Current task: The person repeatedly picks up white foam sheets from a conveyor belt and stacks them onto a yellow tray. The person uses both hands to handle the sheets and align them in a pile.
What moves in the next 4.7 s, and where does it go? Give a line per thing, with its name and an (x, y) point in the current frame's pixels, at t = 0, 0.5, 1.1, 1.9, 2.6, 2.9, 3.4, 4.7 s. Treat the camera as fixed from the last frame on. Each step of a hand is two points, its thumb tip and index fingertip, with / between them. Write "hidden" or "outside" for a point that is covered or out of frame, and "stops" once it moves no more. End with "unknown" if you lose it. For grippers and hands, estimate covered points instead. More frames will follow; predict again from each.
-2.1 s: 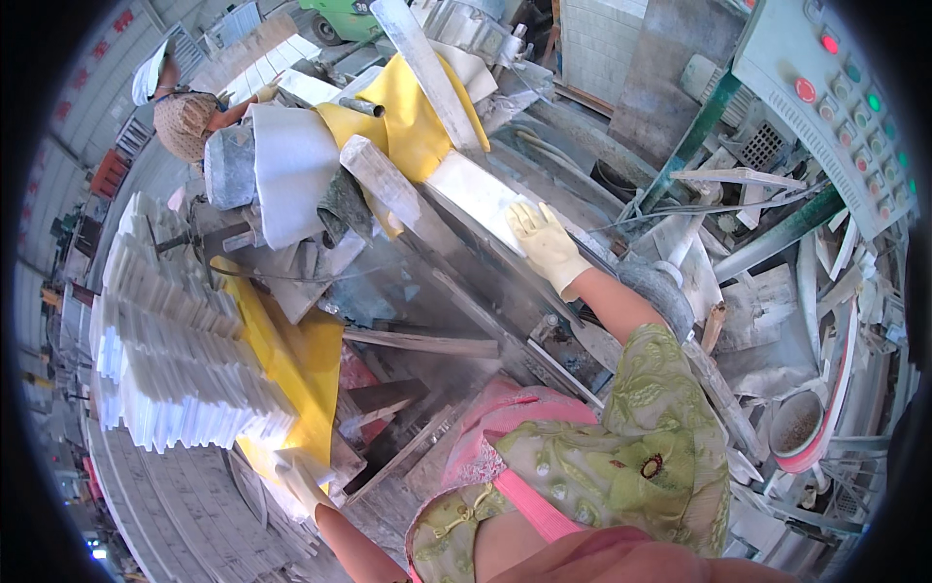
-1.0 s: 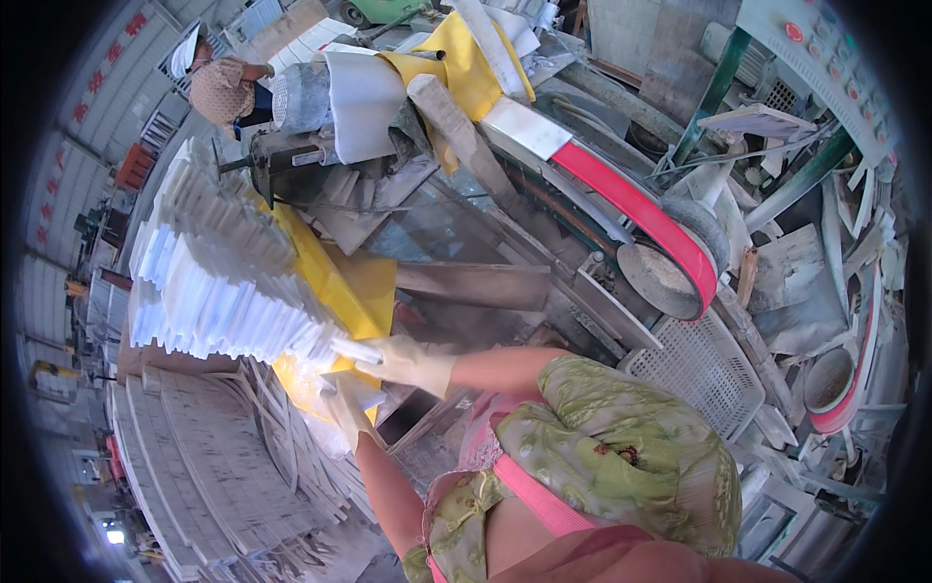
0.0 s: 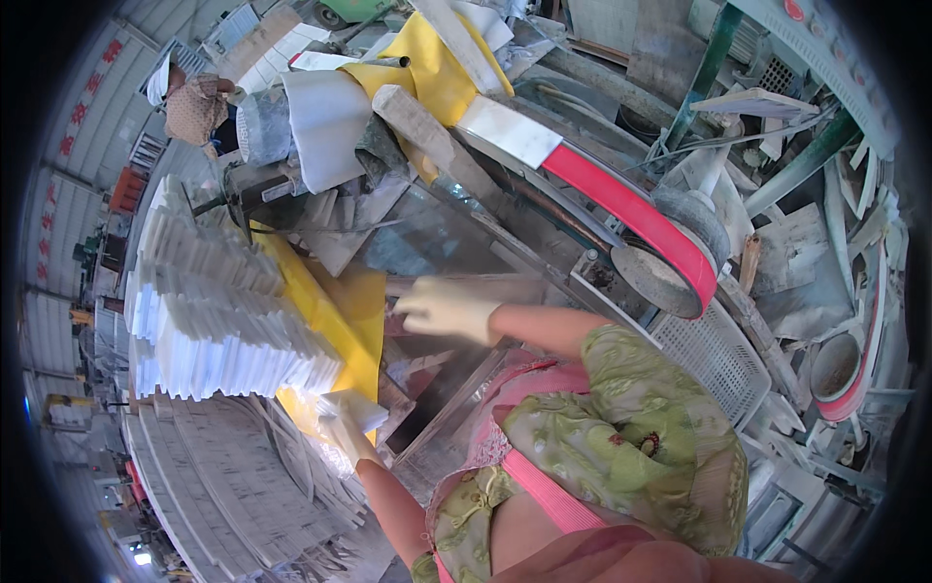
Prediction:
right hand: (411, 323)/(404, 312) (549, 213)/(545, 205) (554, 241)/(566, 239) (550, 248)/(566, 247) (550, 246)/(566, 246) (551, 245)/(566, 245) (550, 247)/(566, 248) (558, 247)/(574, 247)

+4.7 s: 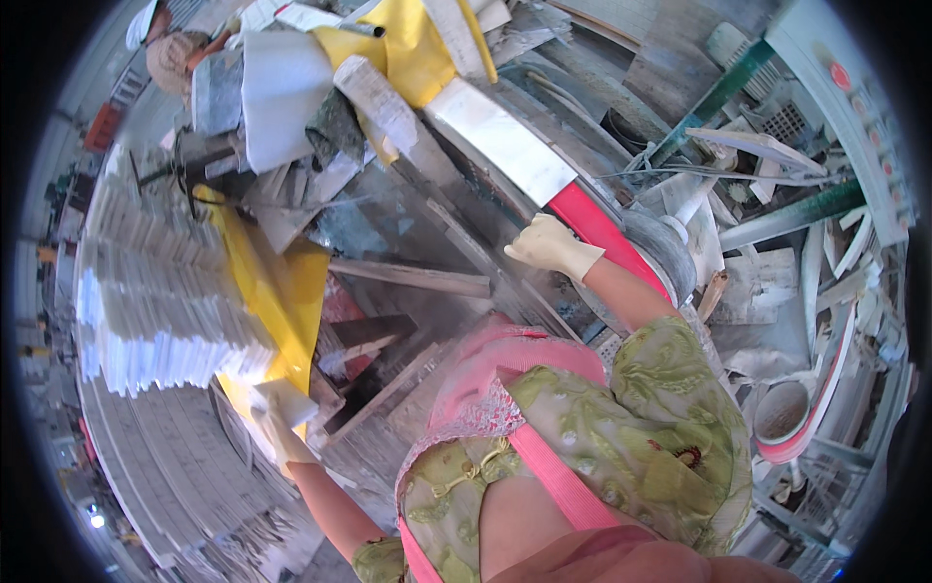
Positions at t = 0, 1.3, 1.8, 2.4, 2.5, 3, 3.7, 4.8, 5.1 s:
right hand: (513, 253)/(530, 256) (615, 107)/(626, 72) (612, 94)/(613, 57) (593, 61)/(602, 42) (587, 47)/(596, 33) (558, 43)/(558, 21) (550, 48)/(551, 34) (576, 214)/(566, 183) (560, 207)/(540, 175)

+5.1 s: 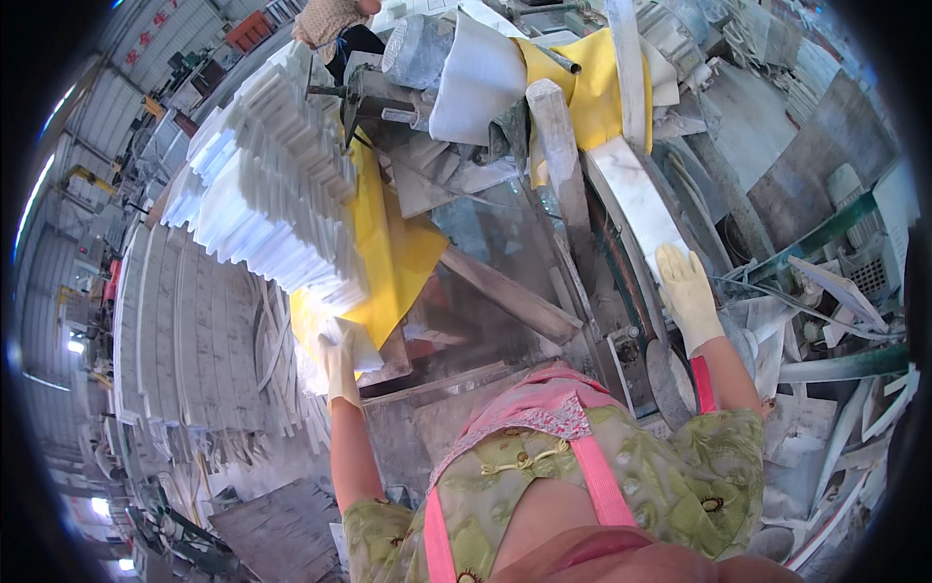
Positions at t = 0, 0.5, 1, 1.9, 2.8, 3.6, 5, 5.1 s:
white rectangular sheet: (668, 254) (668, 254) (668, 254) (666, 260) (415, 311) (337, 327) (353, 333) (353, 333)
right hand: (666, 286)/(661, 251) (658, 264)/(653, 235) (660, 271)/(657, 240) (665, 280)/(662, 249) (449, 310)/(448, 285) (360, 334)/(359, 310) (641, 290)/(666, 267) (639, 292)/(664, 269)

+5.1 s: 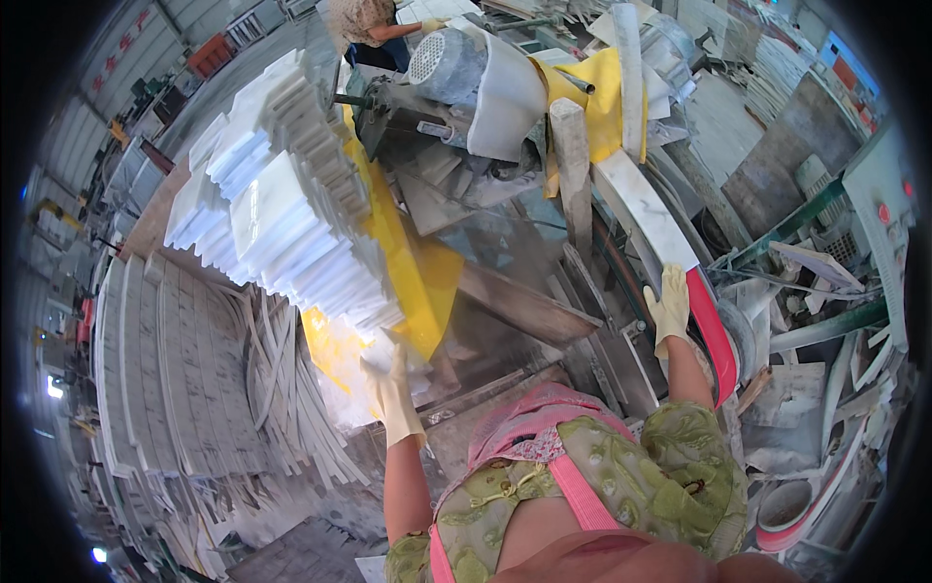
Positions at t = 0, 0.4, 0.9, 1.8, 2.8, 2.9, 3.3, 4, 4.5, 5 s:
white rectangular sheet: (671, 248) (671, 248) (671, 248) (671, 248) (673, 230) (669, 230) (542, 284) (395, 344) (402, 351) (402, 351)
left hand: (399, 346)/(364, 353) (394, 347)/(361, 350) (384, 346)/(356, 342) (377, 341)/(346, 343) (385, 348)/(351, 350) (388, 348)/(352, 349) (406, 342)/(368, 340) (382, 344)/(364, 350) (386, 338)/(373, 342) (381, 336)/(361, 343)
right hand: (648, 288)/(668, 265) (651, 290)/(668, 268) (659, 298)/(668, 277) (665, 281)/(667, 249) (653, 243)/(647, 218) (655, 239)/(653, 222) (554, 263)/(550, 262) (383, 367)/(392, 325) (461, 331)/(456, 314) (621, 244)/(619, 235)

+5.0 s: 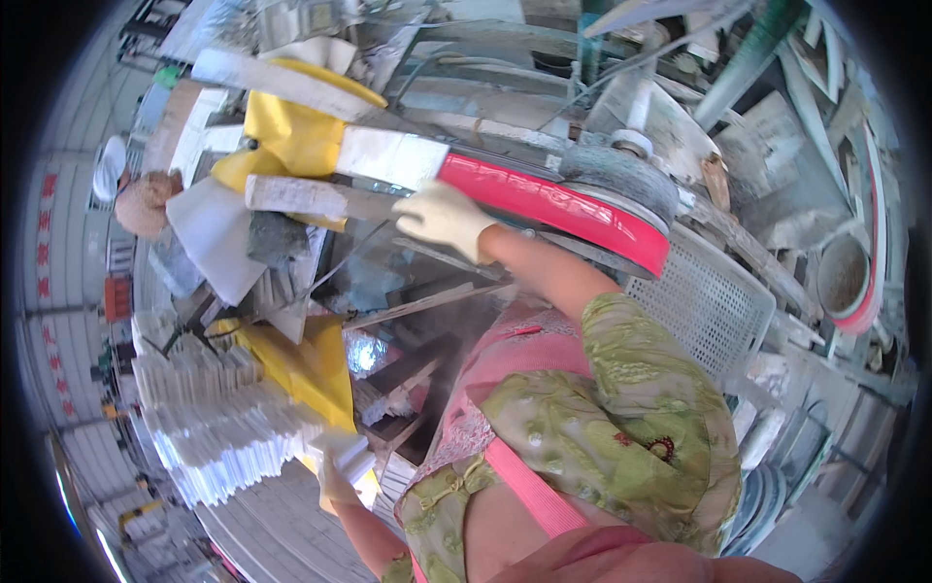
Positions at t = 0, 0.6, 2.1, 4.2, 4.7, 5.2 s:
left hand: (326, 444)/(331, 448) (334, 448)/(330, 469) (357, 445)/(345, 476) (344, 435)/(338, 468) stops
right hand: (402, 225)/(400, 212) (384, 166)/(378, 140) (421, 160)/(402, 133) (435, 159)/(419, 132) (442, 157)/(424, 131) (450, 157)/(432, 131)

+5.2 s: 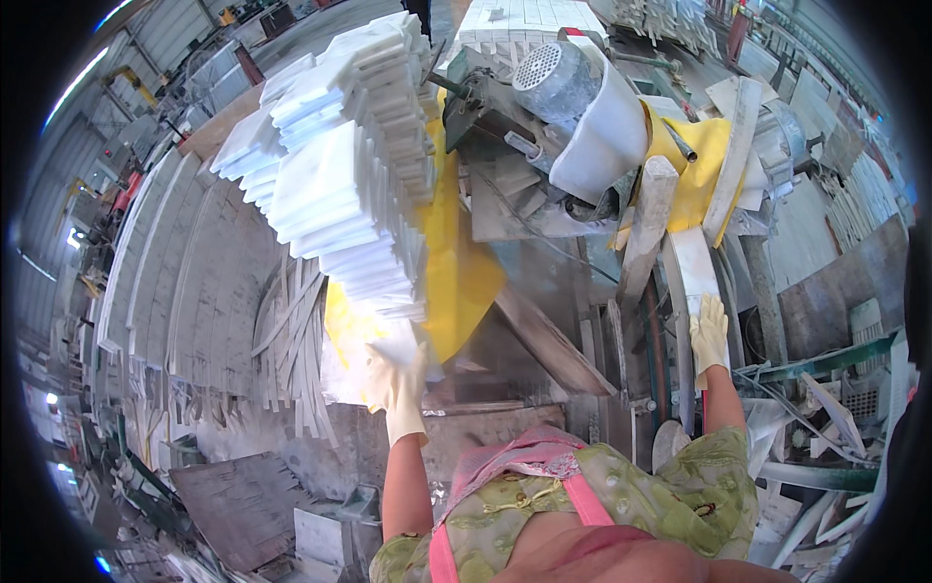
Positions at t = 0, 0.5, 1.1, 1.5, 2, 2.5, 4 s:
white rectangular sheet: (705, 310) (705, 310) (705, 310) (705, 310) (705, 310) (703, 387) (444, 317)
right hand: (693, 319)/(707, 294) (693, 324)/(707, 301) (693, 331)/(707, 307) (697, 335)/(706, 315) (713, 412)/(729, 387) (698, 396)/(714, 364) (431, 335)/(439, 303)

